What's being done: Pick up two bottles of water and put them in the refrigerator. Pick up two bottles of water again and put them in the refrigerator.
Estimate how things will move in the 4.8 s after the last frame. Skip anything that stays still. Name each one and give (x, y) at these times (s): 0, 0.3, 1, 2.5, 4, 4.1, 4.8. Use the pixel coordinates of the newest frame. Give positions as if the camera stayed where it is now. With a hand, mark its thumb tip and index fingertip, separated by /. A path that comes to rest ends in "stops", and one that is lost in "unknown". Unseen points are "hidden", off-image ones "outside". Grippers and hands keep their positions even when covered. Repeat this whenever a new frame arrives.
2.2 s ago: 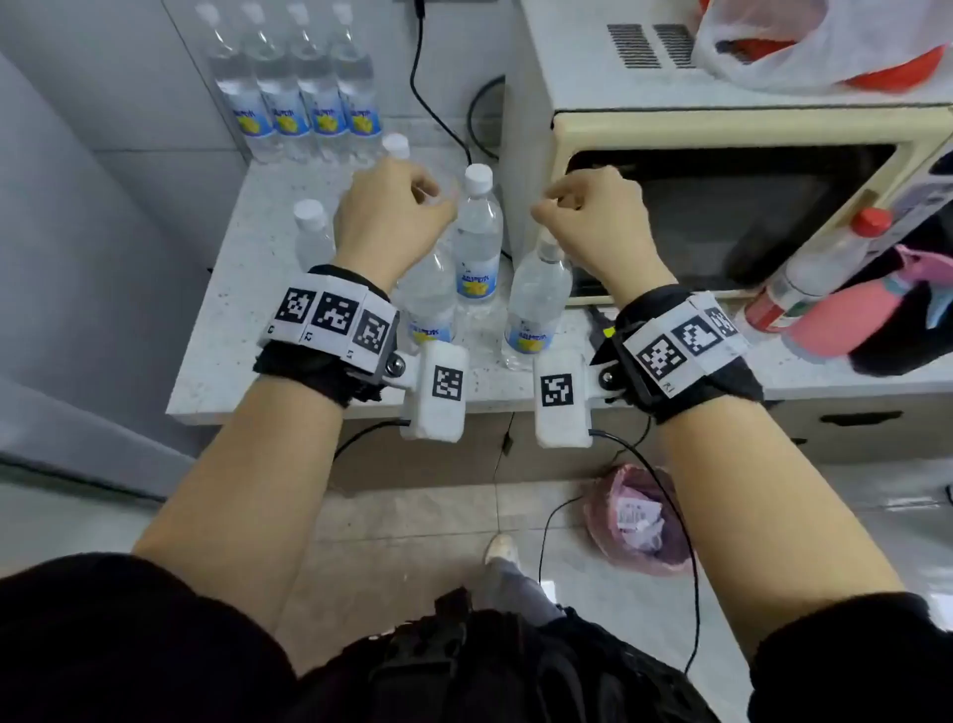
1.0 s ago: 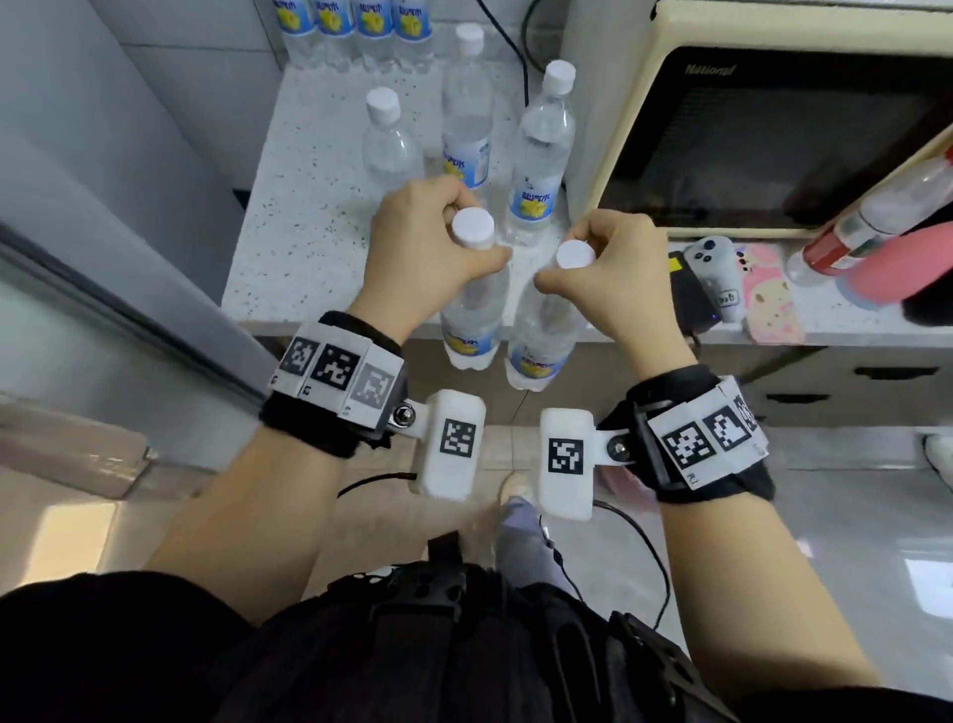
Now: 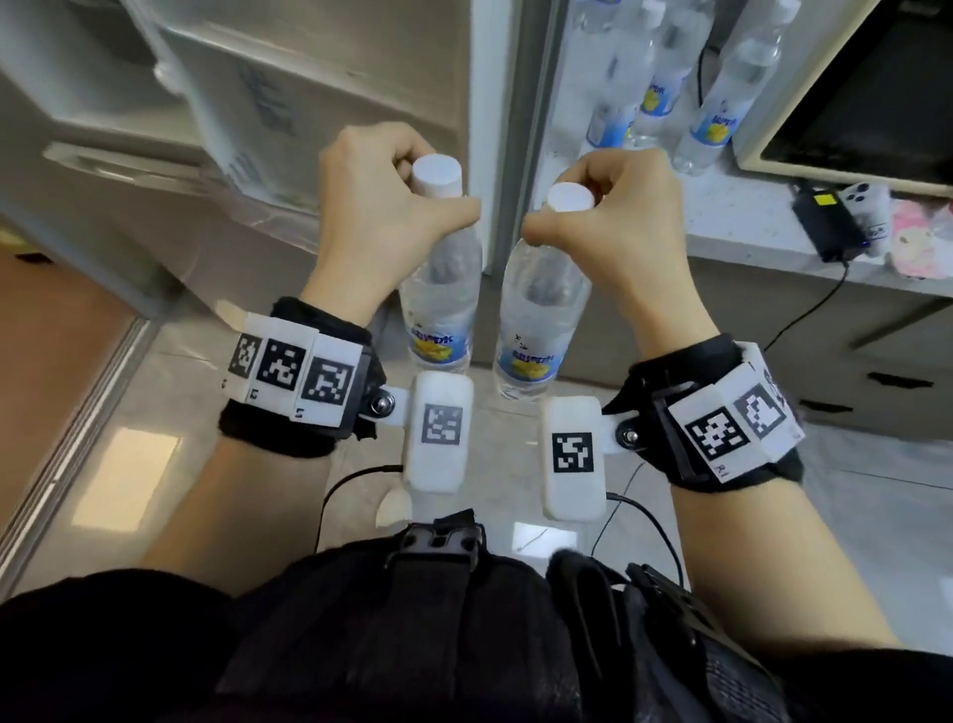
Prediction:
clear water bottle with white cap: (441, 276) (299, 153) (345, 158) (346, 185) stops
clear water bottle with white cap: (542, 298) (400, 176) (398, 183) (417, 210) stops
clear water bottle with white cap: (622, 82) (622, 82) (622, 82) (622, 82) (636, 81) (637, 80) (671, 168)
clear water bottle with white cap: (733, 92) (733, 92) (733, 92) (733, 92) (727, 95) (725, 96) (716, 201)
left hand: (478, 198)/(445, 188) (346, 79)/(307, 58) (378, 139)/(357, 123) (653, 189)/(655, 192) (664, 30)/(629, 27) (667, 30)/(631, 27) (720, 120)/(679, 111)
right hand: (525, 229)/(552, 223) (397, 90)/(429, 93) (396, 156)/(417, 147) (683, 220)/(687, 218) (744, 29)/(757, 26) (737, 36)/(754, 27) (733, 137)/(756, 126)

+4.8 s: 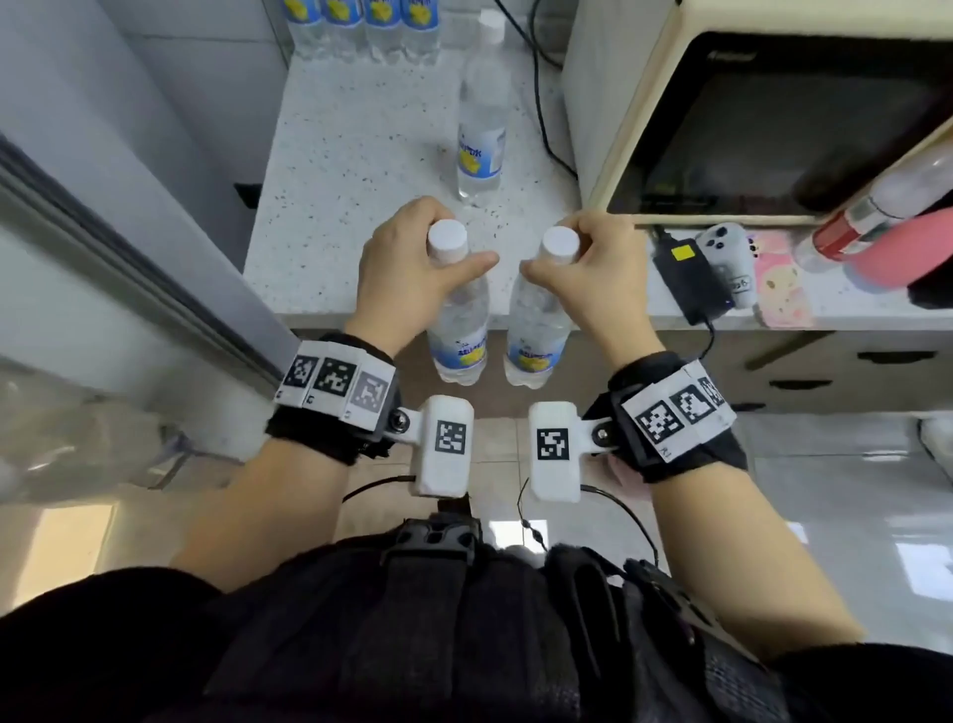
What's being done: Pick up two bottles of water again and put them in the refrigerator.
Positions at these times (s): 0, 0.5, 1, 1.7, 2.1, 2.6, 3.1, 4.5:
clear water bottle with white cap: (457, 309) (352, 615) outside outside outside outside outside outside
clear water bottle with white cap: (541, 313) (466, 575) outside outside outside outside outside hidden
left hand: (497, 253)/(448, 240) (387, 545)/(335, 516) outside outside outside outside outside (359, 624)/(349, 618)
right hand: (524, 263)/(549, 247) (413, 575)/(448, 549) outside outside outside outside outside (336, 656)/(376, 623)

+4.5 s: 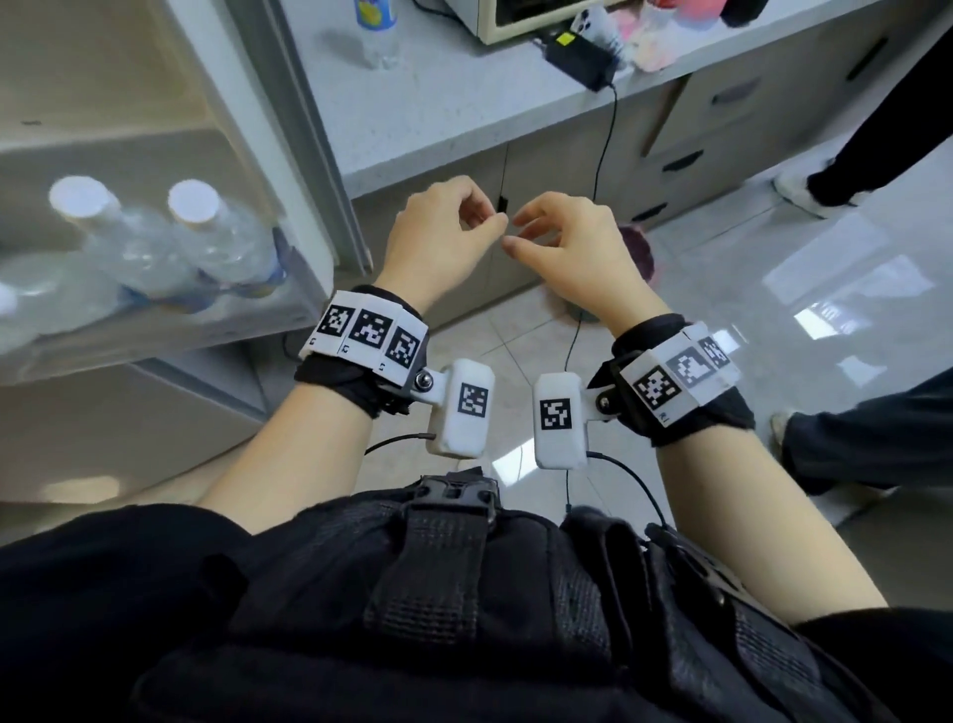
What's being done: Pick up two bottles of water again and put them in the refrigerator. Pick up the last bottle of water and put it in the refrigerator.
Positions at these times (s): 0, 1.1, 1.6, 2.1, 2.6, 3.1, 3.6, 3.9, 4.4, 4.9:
clear water bottle with white cap: (377, 22) (377, 22) outside outside (481, 101) (356, 403) outside outside outside outside
left hand: (505, 213)/(495, 220) outside outside outside (478, 12)/(453, 40) (328, 320)/(302, 353) outside outside outside outside
right hand: (501, 238)/(512, 225) outside outside outside (488, 55)/(471, 56) (335, 325)/(316, 356) outside outside outside outside

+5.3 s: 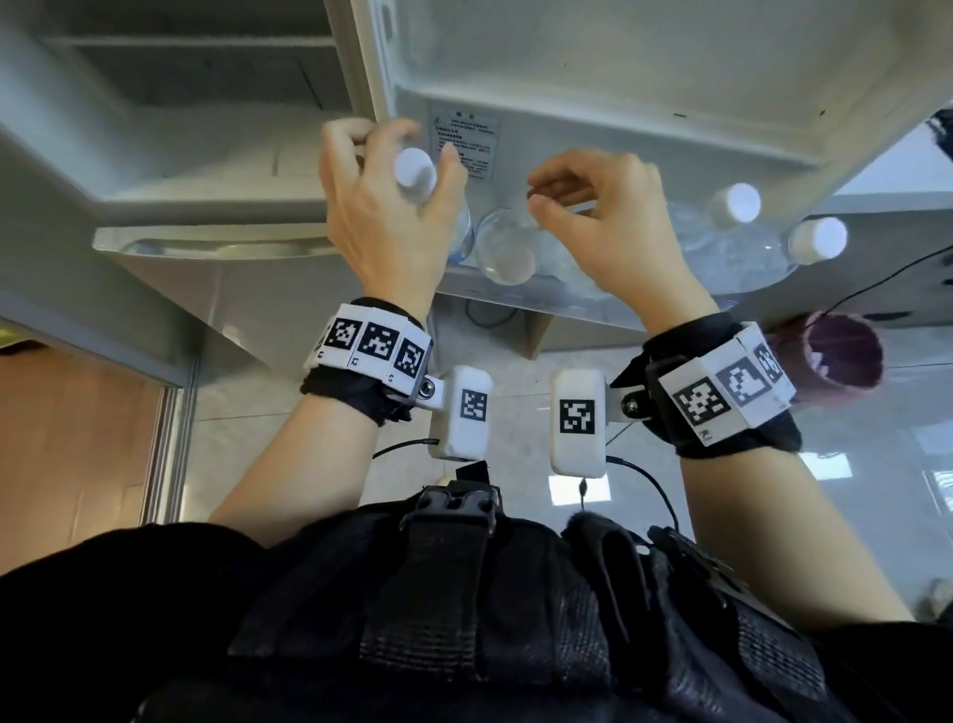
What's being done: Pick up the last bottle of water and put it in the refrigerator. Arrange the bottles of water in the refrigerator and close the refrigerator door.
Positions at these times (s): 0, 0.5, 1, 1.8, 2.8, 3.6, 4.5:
clear water bottle with white cap: (700, 224) (700, 224) (690, 243) (642, 220) stops
clear water bottle with white cap: (762, 256) (762, 256) (760, 262) (808, 205) (737, 199) stops
clear water bottle with white cap: (506, 247) (506, 247) (506, 247) hidden (520, 175) (505, 180) (519, 189)
clear water bottle with white cap: (566, 261) (566, 261) (566, 261) (566, 261) (577, 195) (565, 206) (577, 208)
clear water bottle with white cap: (439, 209) (473, 218) (473, 218) (473, 218) (473, 218) (447, 184) (426, 164)
left hand: (454, 148)/(428, 145) (687, 228)/(679, 231) (739, 236)/(759, 187) (626, 182)/(618, 162) (529, 104)/(519, 67) (460, 117)/(452, 98) (573, 149)/(529, 116)
right hand: (538, 196)/(528, 183) (760, 256)/(742, 247) (769, 261)/(797, 237) (732, 207)/(770, 154) (592, 160)/(618, 130) (553, 155)/(594, 151) (572, 161)/(606, 166)

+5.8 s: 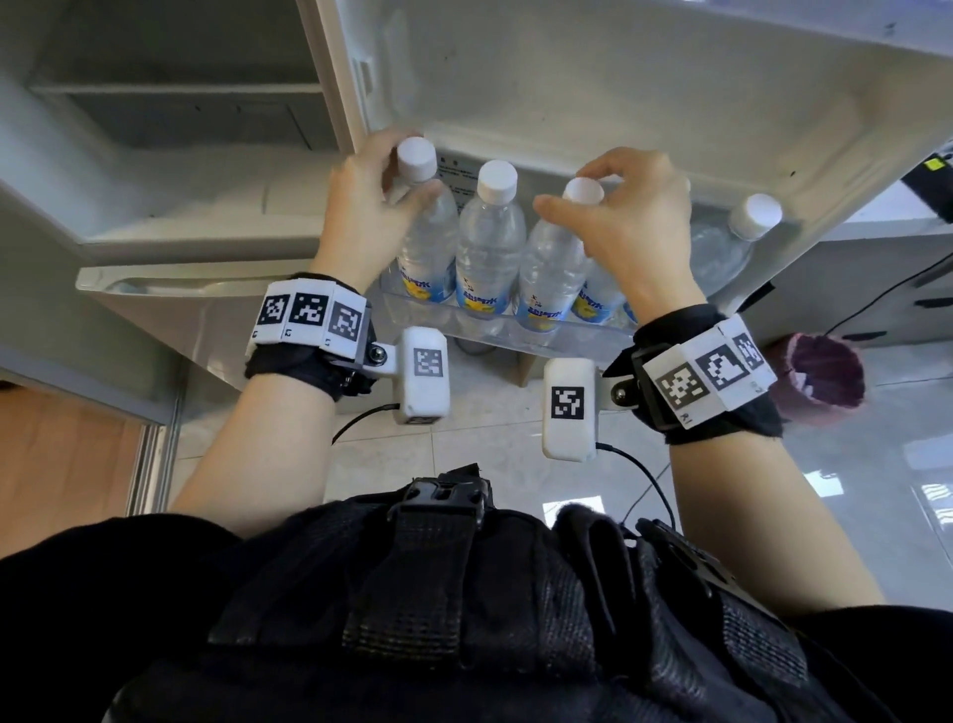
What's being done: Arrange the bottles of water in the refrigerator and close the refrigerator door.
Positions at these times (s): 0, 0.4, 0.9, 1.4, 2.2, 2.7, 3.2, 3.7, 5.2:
clear water bottle with white cap: (603, 283) (603, 283) (603, 283) (603, 283) (636, 272) (648, 265) (637, 277) (637, 291) hidden
clear water bottle with white cap: (718, 253) (718, 253) (718, 253) (718, 253) (748, 290) (739, 280) (722, 295) (712, 308) hidden
clear water bottle with white cap: (488, 241) (487, 243) (492, 248) (494, 244) (526, 242) (526, 242) (526, 242) (526, 242) hidden
clear water bottle with white cap: (555, 258) (540, 287) (557, 255) (555, 252) (599, 246) (599, 246) (599, 246) (599, 246) hidden
grey refrigerator door: (618, 134) (618, 134) (618, 134) (618, 134) (618, 134) (618, 134) (618, 134) (649, 145) (532, 538)
left hand: (437, 187)/(420, 145) (444, 181)/(411, 156) (534, 206)/(513, 147) (524, 199)/(505, 145) (682, 235)/(658, 182) (696, 218)/(651, 176) (680, 228)/(643, 189) (682, 233)/(663, 197) (466, 702)/(474, 669)
right hand: (535, 191)/(570, 184) (469, 183)/(504, 153) (555, 194)/(568, 157) (540, 204)/(570, 214) (732, 249)/(755, 220) (725, 244)/(748, 232) (710, 251)/(736, 241) (899, 186)/(912, 210) (639, 686)/(668, 655)

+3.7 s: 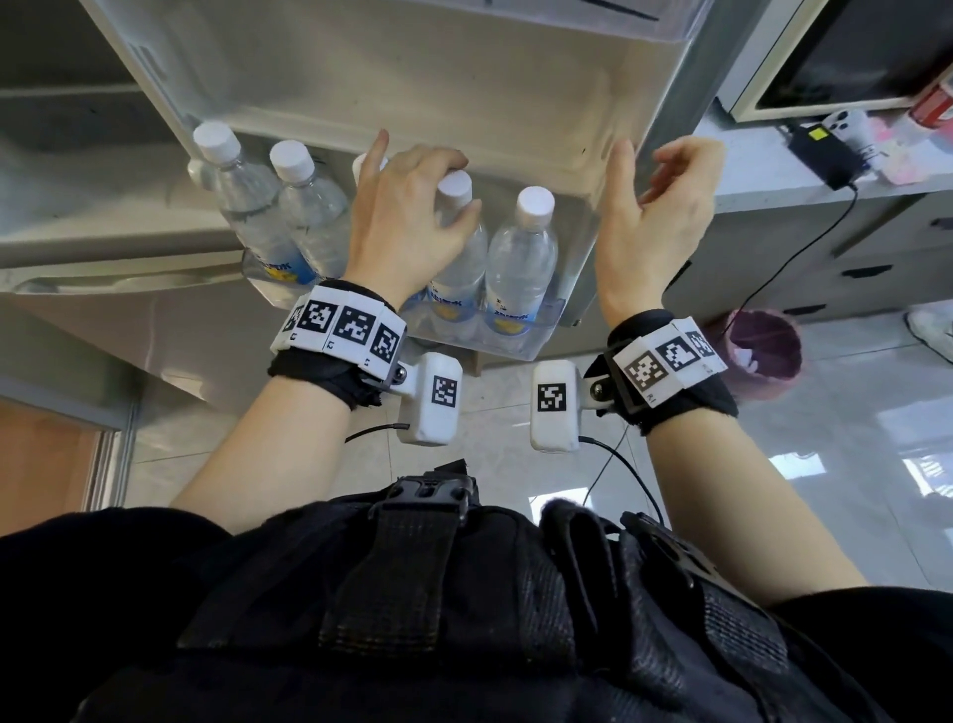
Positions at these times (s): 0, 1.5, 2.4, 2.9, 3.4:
grey refrigerator door: (424, 112) (263, 462) outside outside outside
left hand: (473, 194)/(459, 162) (167, 600)/(187, 575) outside outside outside
right hand: (628, 136)/(647, 159) (308, 574)/(344, 548) outside outside outside

